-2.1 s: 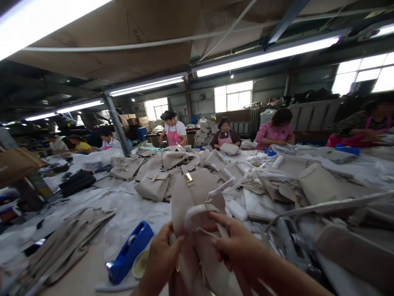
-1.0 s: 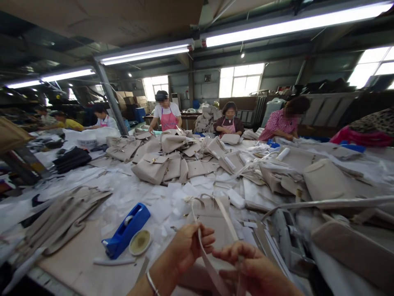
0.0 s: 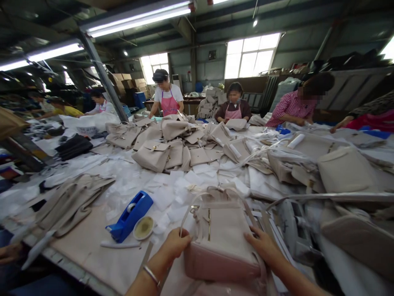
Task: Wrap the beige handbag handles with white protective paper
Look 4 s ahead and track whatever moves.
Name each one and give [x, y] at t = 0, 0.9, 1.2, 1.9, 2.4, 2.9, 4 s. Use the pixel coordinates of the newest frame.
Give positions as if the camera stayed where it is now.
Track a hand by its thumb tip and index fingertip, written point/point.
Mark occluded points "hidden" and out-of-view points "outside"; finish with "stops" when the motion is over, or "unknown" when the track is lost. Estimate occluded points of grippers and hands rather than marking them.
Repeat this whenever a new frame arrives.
beige handbag with straps: [220, 240] [221, 239] [221, 238] [223, 237] [222, 233] [224, 255] [226, 231]
left hand: [193, 236]/[189, 238] [196, 232]/[193, 227] [205, 224]/[200, 223] [210, 233]/[206, 229] [211, 249]/[211, 253] [197, 253]/[197, 268] [202, 220]/[203, 229]
right hand: [247, 230]/[246, 225] [210, 223]/[209, 224] [210, 220]/[210, 223] unknown

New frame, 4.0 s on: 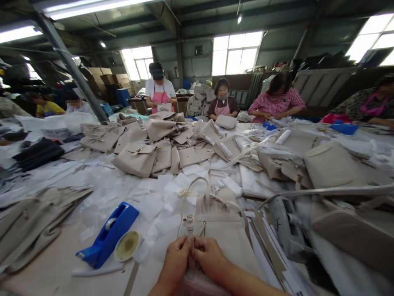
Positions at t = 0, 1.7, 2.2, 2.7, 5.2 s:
beige handbag with straps: [220, 247] hidden hidden [228, 237] [214, 271]
white protective paper sheet: hidden [219, 166] [220, 160] [261, 199] [197, 253]
right hand: [193, 252]/[195, 259] [223, 174]/[224, 171] [229, 165]/[228, 161] [266, 217]/[264, 217] outside

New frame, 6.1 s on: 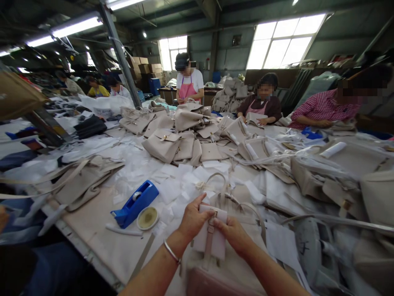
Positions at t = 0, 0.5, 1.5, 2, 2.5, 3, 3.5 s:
beige handbag with straps: [227, 257] [227, 258] [232, 268] [234, 270] [235, 268] stops
white protective paper sheet: [211, 232] [211, 235] [212, 240] [215, 241] [216, 234] [220, 234] [219, 230]
left hand: [213, 211]/[206, 194] [203, 213]/[210, 214] [213, 222]/[220, 226] [215, 235]/[222, 234] [214, 243]/[214, 241] [226, 243]/[222, 227] [221, 231]/[224, 244]
right hand: [213, 219]/[207, 218] [212, 221]/[210, 226] [223, 232]/[214, 220] [222, 237]/[216, 225] [229, 226]/[222, 218] [229, 232]/[223, 224] [225, 226]/[220, 218]

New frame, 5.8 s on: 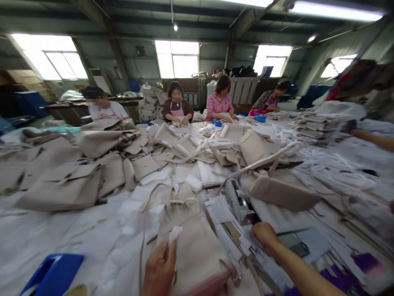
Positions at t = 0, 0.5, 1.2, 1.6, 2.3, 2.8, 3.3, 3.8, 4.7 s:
beige handbag with straps: [192, 255] [180, 270] [181, 271] [180, 277] [188, 275] [180, 287] [176, 287] [175, 285] [196, 258]
white protective paper sheet: [174, 238] [181, 244] [180, 245] [169, 262] [162, 265] [165, 264] [168, 264] [169, 258] [177, 246]
left hand: [176, 243]/[176, 237] [179, 253]/[181, 256] [177, 252]/[179, 256] [172, 249]/[177, 255] [161, 248]/[171, 250] [156, 258]/[169, 239] [167, 278]/[175, 280] [167, 277]/[173, 280] [177, 259]/[177, 274]
right hand: [248, 226]/[251, 232] [179, 245]/[184, 257] [182, 250]/[183, 258] [175, 249]/[177, 249] [165, 247]/[174, 256] [167, 250]/[171, 255] [169, 253]/[170, 256] [165, 271]/[166, 268] [243, 212]/[245, 210]

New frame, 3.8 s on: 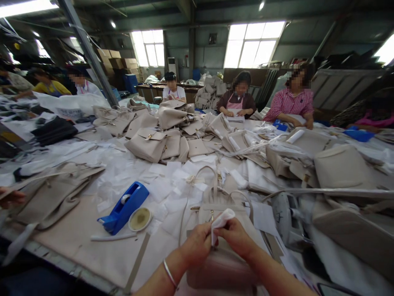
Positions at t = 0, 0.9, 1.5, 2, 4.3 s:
beige handbag with straps: [223, 247] [239, 240] [232, 247] [224, 249] [240, 242]
left hand: [217, 237]/[220, 242] [224, 230]/[220, 241] [219, 233]/[219, 244] [214, 240]/[219, 249] [221, 235]/[217, 233]
right hand: [215, 232]/[216, 230] [299, 232]/[301, 232] [255, 241]/[252, 230] [216, 233]/[217, 239] [331, 270]/[324, 276]

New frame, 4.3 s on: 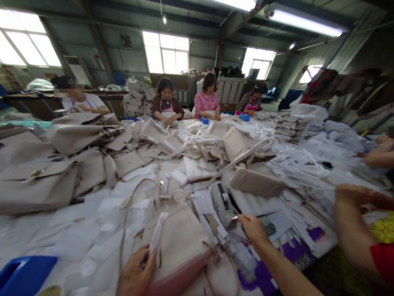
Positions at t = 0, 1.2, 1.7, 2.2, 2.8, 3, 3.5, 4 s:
beige handbag with straps: [177, 245] [160, 279] [161, 272] [160, 272] [167, 249] [167, 240] [169, 250] outside
white protective paper sheet: [158, 236] [162, 244] [160, 240] [152, 244] [145, 243] [145, 246] [145, 236] hidden
left hand: [155, 252]/[155, 251] [150, 268]/[153, 261] [151, 265]/[155, 267] [146, 261]/[155, 256] [139, 251]/[146, 272] [139, 252]/[143, 278] [140, 243]/[140, 263] [174, 247]/[185, 229]
right hand: [237, 218]/[236, 224] [155, 258]/[160, 272] [159, 263]/[158, 274] [153, 255]/[157, 257] [142, 263]/[150, 263] [138, 269]/[145, 255] [185, 205]/[185, 202] [178, 199]/[174, 193]

